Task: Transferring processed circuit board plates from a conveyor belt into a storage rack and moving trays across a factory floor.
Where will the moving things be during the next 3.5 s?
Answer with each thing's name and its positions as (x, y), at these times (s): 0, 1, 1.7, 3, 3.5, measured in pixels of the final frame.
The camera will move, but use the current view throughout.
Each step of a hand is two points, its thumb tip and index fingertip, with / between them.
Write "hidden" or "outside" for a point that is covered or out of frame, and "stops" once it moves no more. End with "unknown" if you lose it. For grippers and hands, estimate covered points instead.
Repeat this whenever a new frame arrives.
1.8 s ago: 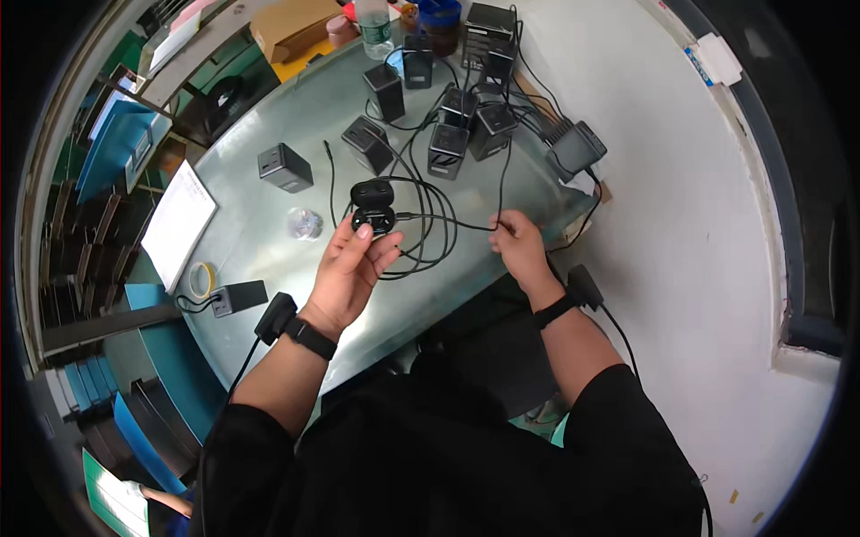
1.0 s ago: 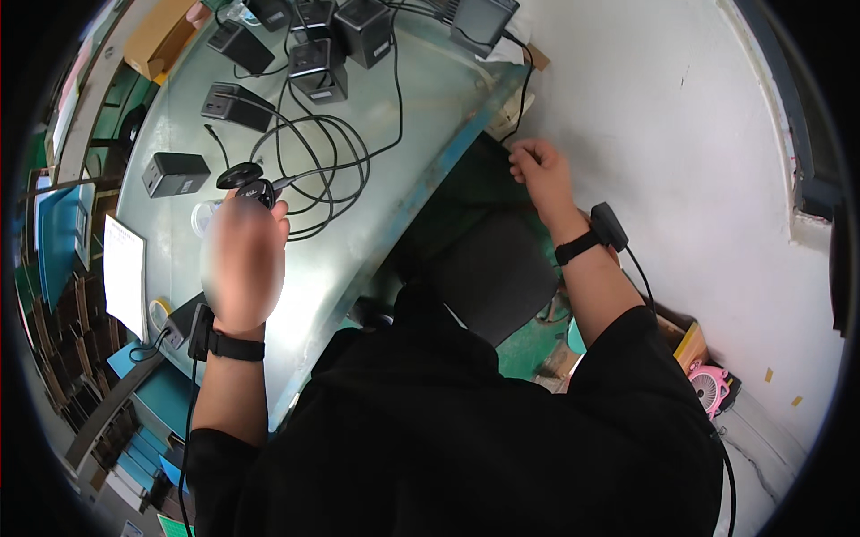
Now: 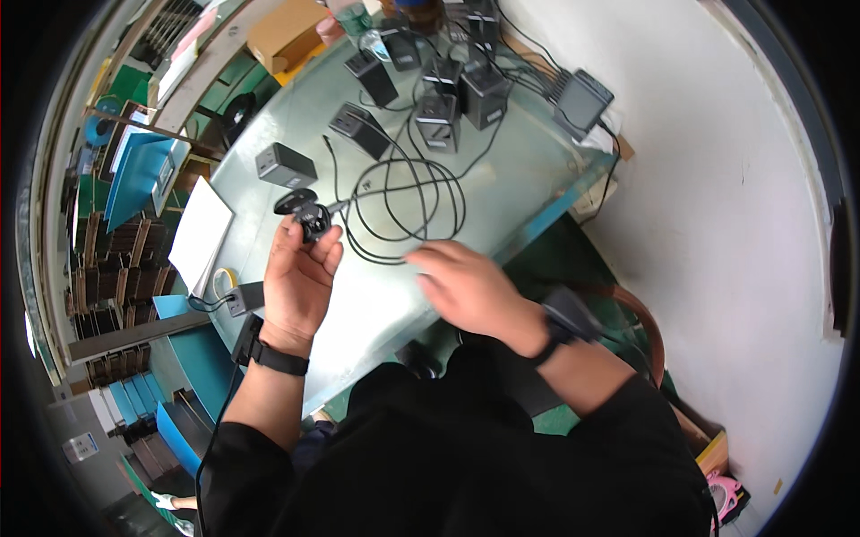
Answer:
black earbud charging case: (308, 216) (311, 222) (329, 220) (329, 213) (339, 211)
thin black charging cable: (461, 176) (451, 174) (475, 160) (475, 170) (482, 169)
left hand: (290, 227)/(301, 213) (304, 232)/(318, 212) (324, 232)/(339, 210) (299, 226)/(344, 205) (305, 224)/(348, 211)
right hand: (427, 279)/(419, 261) (384, 254)/(380, 240) (369, 238)/(359, 210) (364, 241)/(341, 220) (369, 247)/(349, 225)

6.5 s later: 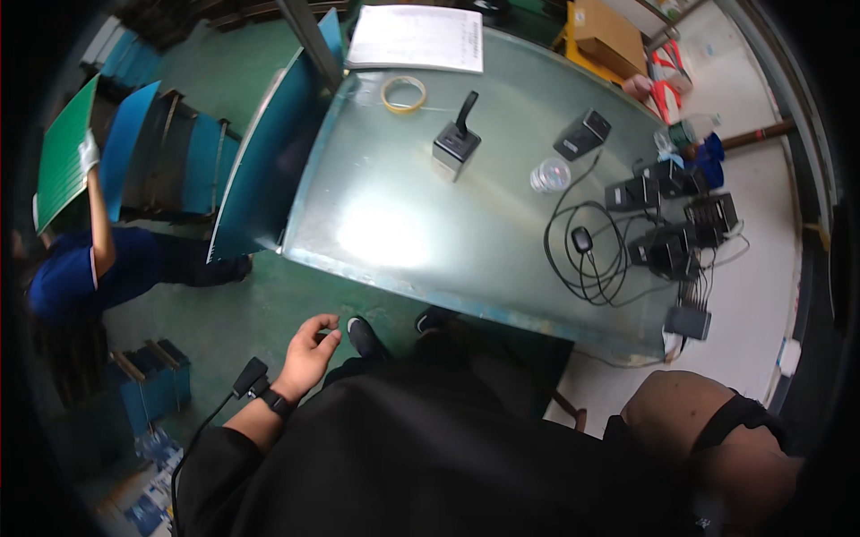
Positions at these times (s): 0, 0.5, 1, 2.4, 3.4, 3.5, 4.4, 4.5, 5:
black earbud charging case: (582, 239) (582, 239) (578, 241) (600, 248) (590, 237) (592, 237) (587, 239) (596, 242) (624, 258)
thin black charging cable: (629, 301) (629, 301) (629, 301) (650, 296) (630, 303) (630, 303) (622, 299) (635, 294) (647, 296)
left hand: (337, 335)/(335, 321) (440, 280)/(447, 259) (565, 245)/(591, 234) (584, 253)/(609, 242) (567, 242)/(595, 225) (566, 250)/(592, 232) (397, 333)/(410, 315) (392, 331)/(403, 314) (406, 321)/(417, 302)

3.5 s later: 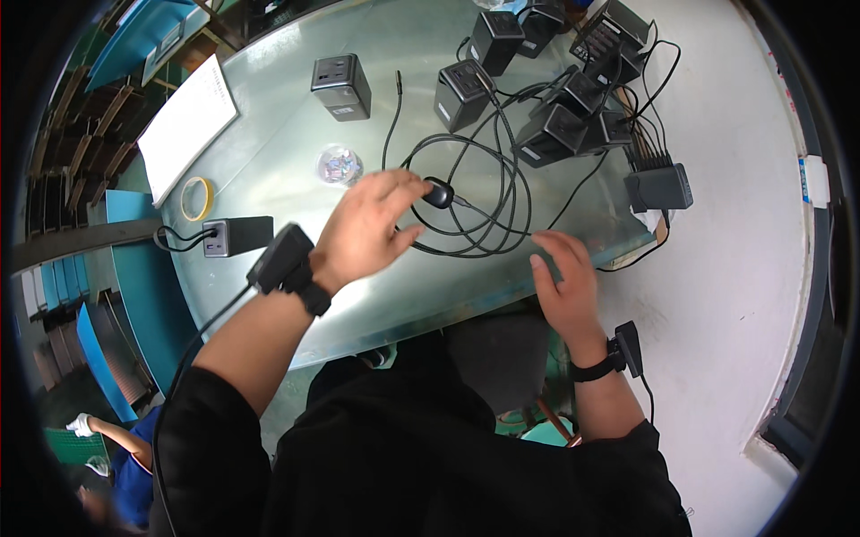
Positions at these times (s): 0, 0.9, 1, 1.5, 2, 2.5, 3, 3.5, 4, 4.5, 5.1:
black earbud charging case: (437, 192) (440, 192) (441, 199) (505, 180) (461, 182) (462, 188) (462, 188) (462, 188) hidden hidden hidden
thin black charging cable: (547, 231) (550, 217) (557, 206) (586, 187) (565, 218) (572, 210) (572, 210) hidden hidden hidden hidden
left hand: (417, 229)/(430, 189) (330, 398)/(327, 379) (326, 398)/(322, 381) (330, 384)/(327, 364) (328, 387)/(321, 367) (320, 397)/(313, 378) (302, 450)/(295, 438) (298, 485)/(292, 478) (304, 497)/(302, 493) (293, 520)/(295, 517) (231, 506)/(235, 503)
right hand: (540, 259)/(541, 239) (480, 202)/(478, 198) (486, 212)/(484, 204) (531, 199)/(531, 186) (489, 202)/(496, 181) (522, 227)/(526, 218) (397, 388)/(401, 380) (344, 395)/(351, 387) (243, 447)/(243, 438) (235, 490)/(235, 486) (183, 483)/(184, 482)

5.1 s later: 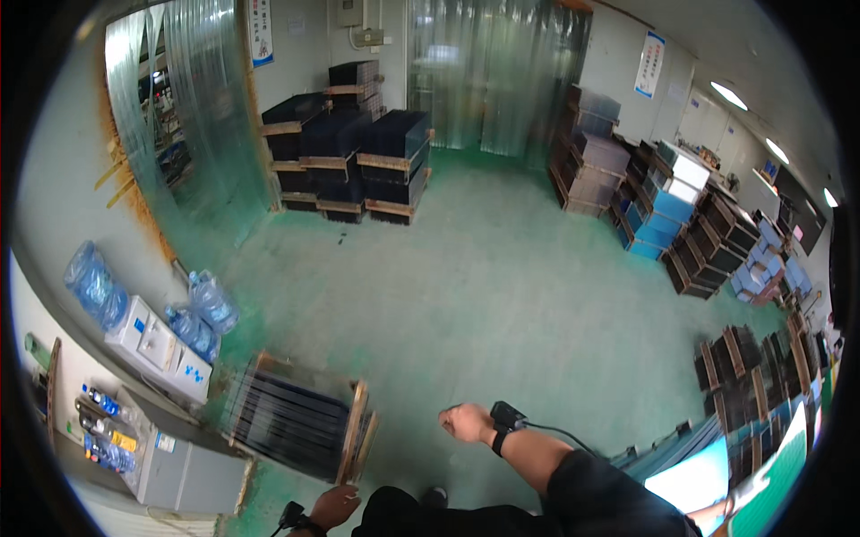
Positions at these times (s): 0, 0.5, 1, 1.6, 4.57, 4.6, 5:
left hand: (360, 500)/(356, 492) (439, 338)/(436, 339) (530, 259)/(526, 269) (575, 297)/(570, 308) (624, 346)/(614, 353) stops
right hand: (449, 426)/(448, 425) (577, 432)/(579, 428) (565, 317)/(556, 320) (544, 277)/(542, 296) (601, 463)/(598, 458) stops

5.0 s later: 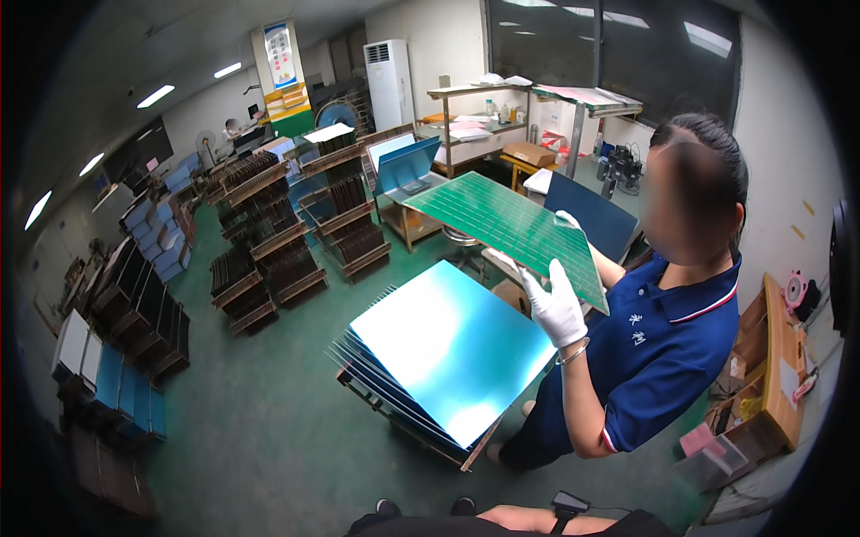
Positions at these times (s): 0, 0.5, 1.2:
left hand: (317, 535)/outside (316, 496)/(330, 503) (264, 464)/(265, 478)
right hand: (479, 534)/(471, 531) (495, 506)/(500, 518) (536, 504)/(543, 497)

